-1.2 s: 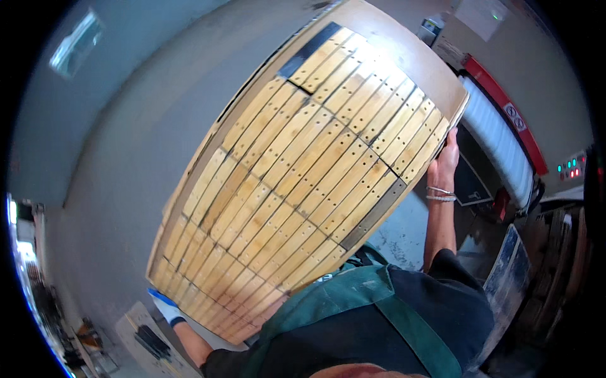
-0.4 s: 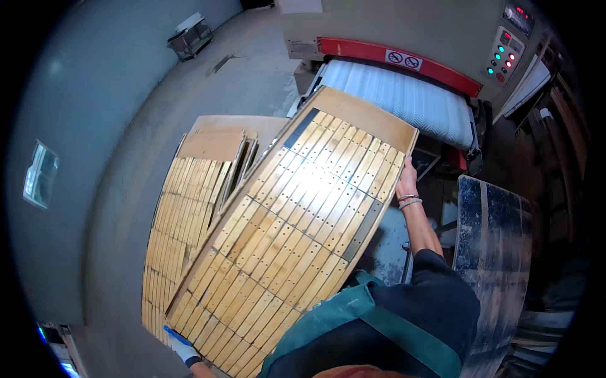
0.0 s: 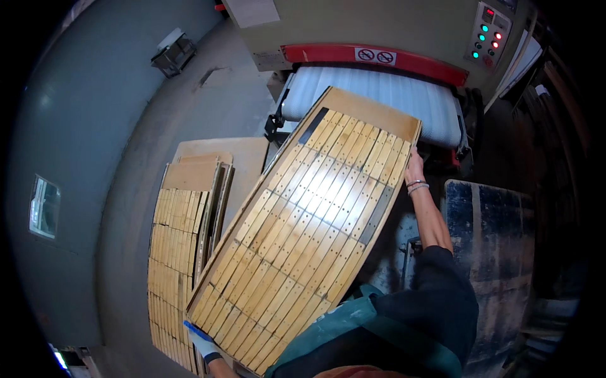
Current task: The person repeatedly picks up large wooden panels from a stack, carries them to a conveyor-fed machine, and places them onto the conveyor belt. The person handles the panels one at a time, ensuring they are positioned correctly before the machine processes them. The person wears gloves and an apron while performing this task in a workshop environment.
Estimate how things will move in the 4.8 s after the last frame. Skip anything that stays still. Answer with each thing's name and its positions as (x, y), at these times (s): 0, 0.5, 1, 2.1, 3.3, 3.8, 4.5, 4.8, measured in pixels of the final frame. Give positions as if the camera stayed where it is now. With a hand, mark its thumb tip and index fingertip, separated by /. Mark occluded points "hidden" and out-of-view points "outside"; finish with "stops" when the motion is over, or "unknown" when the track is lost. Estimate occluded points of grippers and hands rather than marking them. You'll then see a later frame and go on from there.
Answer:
wooden panel with bamboo slats: (308, 217) (311, 232) (292, 254) (284, 260) (306, 253) (317, 244) (319, 237) (319, 230)
left hand: (187, 316)/(194, 311) (191, 317)/(201, 310) (196, 316)/(211, 312) (210, 321)/(228, 319) (220, 325)/(233, 323) (210, 343)/(220, 339) (192, 364)/(200, 361) (186, 362)/(193, 359)
right hand: (420, 146)/(409, 146) (367, 287)/(339, 296) (308, 354)/(293, 347) (317, 355)/(309, 346) (333, 336)/(326, 329) (338, 328)/(332, 321) (348, 333)/(343, 317) (269, 323)/(265, 318)

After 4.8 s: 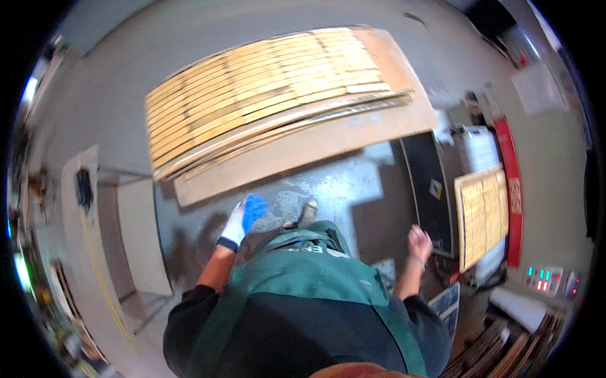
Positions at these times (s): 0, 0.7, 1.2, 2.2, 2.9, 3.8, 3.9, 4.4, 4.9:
wooden panel with bamboo slats: (270, 85) (280, 76) (275, 80) (302, 86) (301, 82) (275, 79) (272, 80) (229, 97) (223, 89)
left hand: (249, 195)/(263, 199) (158, 162)/(163, 163) (143, 115)/(145, 127) (161, 110)/(159, 114) (154, 121)/(155, 122) (158, 114)/(162, 120) (157, 115)/(165, 118) (158, 112)/(166, 119) (160, 117)/(171, 128)
right hand: (426, 235)/(418, 229) (362, 100)/(359, 105) (377, 96)/(377, 98) (378, 89)/(378, 87) (376, 92)/(379, 93) (384, 106)/(384, 104) (380, 103)/(380, 101) (232, 142)/(230, 137) (197, 163)/(200, 163)

